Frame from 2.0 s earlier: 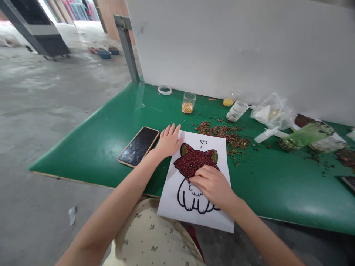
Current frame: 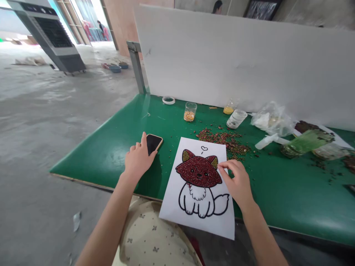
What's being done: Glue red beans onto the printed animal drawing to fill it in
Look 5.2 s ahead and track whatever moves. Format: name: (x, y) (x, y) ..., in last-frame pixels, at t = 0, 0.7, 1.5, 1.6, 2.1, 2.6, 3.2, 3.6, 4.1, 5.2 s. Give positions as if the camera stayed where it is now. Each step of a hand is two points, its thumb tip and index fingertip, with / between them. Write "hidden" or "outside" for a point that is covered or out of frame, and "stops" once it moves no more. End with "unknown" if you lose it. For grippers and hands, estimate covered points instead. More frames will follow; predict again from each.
smartphone with orange case: (145, 153) (145, 151) (209, 164) (217, 170) (222, 176) (221, 174) (167, 158) (145, 151) stops
left hand: (156, 149)/(143, 133) (140, 140)/(139, 130) (198, 156)/(186, 147) (205, 162)/(192, 154) (210, 168)/(202, 159) (210, 164)/(217, 170) unknown
right hand: (221, 167)/(219, 168) (221, 166)/(218, 168) (231, 170)/(211, 169) (233, 170)/(215, 172) (234, 171)/(221, 174) (236, 171)/(221, 171) (235, 164)/(229, 162) (235, 163)/(227, 163) (234, 163)/(226, 163) (214, 135)/(214, 137)

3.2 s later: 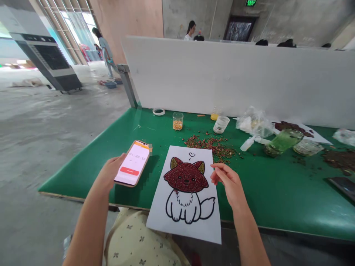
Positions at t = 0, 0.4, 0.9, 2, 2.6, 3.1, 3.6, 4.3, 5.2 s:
smartphone with orange case: (155, 167) (135, 162) stops
right hand: (216, 167)/(211, 167) (216, 167)/(211, 167) (215, 167)/(210, 167) (201, 141)/(201, 143) (200, 143)/(201, 146) (202, 143)/(201, 145) (201, 144)/(201, 147) (177, 190)/(176, 195) (178, 193)/(174, 196)

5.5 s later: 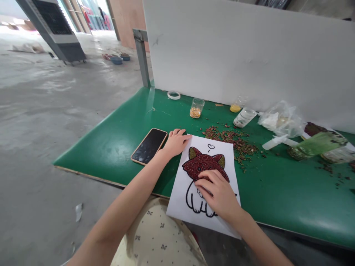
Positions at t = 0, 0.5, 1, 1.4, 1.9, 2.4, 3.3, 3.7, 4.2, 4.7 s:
right hand: (200, 185)/(195, 186) (219, 167)/(215, 165) (200, 182)/(197, 182) (198, 183)/(195, 183) (200, 182)/(196, 182) (249, 138)/(241, 137) (235, 136)/(232, 138) (234, 137)/(232, 138) (232, 135)/(232, 137) (195, 180)/(192, 186)

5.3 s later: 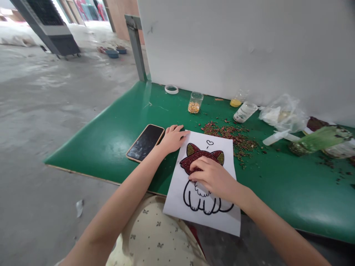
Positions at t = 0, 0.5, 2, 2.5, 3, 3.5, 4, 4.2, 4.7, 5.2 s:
right hand: (195, 176)/(191, 182) (199, 177)/(191, 182) (199, 180)/(194, 180) (196, 181)/(191, 180) (206, 170)/(200, 168) (196, 180)/(195, 182) (256, 145)/(249, 142) (259, 132)/(253, 129) (244, 139)/(242, 134) (242, 141)/(245, 128)

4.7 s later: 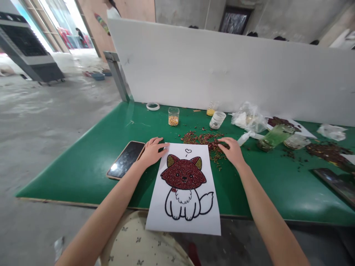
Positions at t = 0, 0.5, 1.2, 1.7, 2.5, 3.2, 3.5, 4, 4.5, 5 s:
right hand: (218, 144)/(216, 140) (217, 146)/(218, 134) (224, 141)/(220, 141) (226, 139)/(223, 137) (224, 143)/(222, 142) (231, 143)/(228, 140) (229, 146)/(227, 146) (220, 147)/(219, 148) (229, 142)/(225, 136) (219, 150)/(217, 149)

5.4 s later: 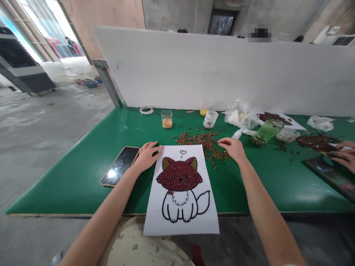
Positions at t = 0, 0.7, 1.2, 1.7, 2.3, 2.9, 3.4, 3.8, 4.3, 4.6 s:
right hand: (219, 144)/(217, 144) (217, 154)/(217, 153) (222, 143)/(219, 141) (216, 155)/(216, 153) (224, 142)/(219, 142) (227, 140)/(223, 138) (226, 146)/(222, 137) (223, 144)/(218, 137) (211, 135)/(207, 131) (206, 134)/(201, 132)

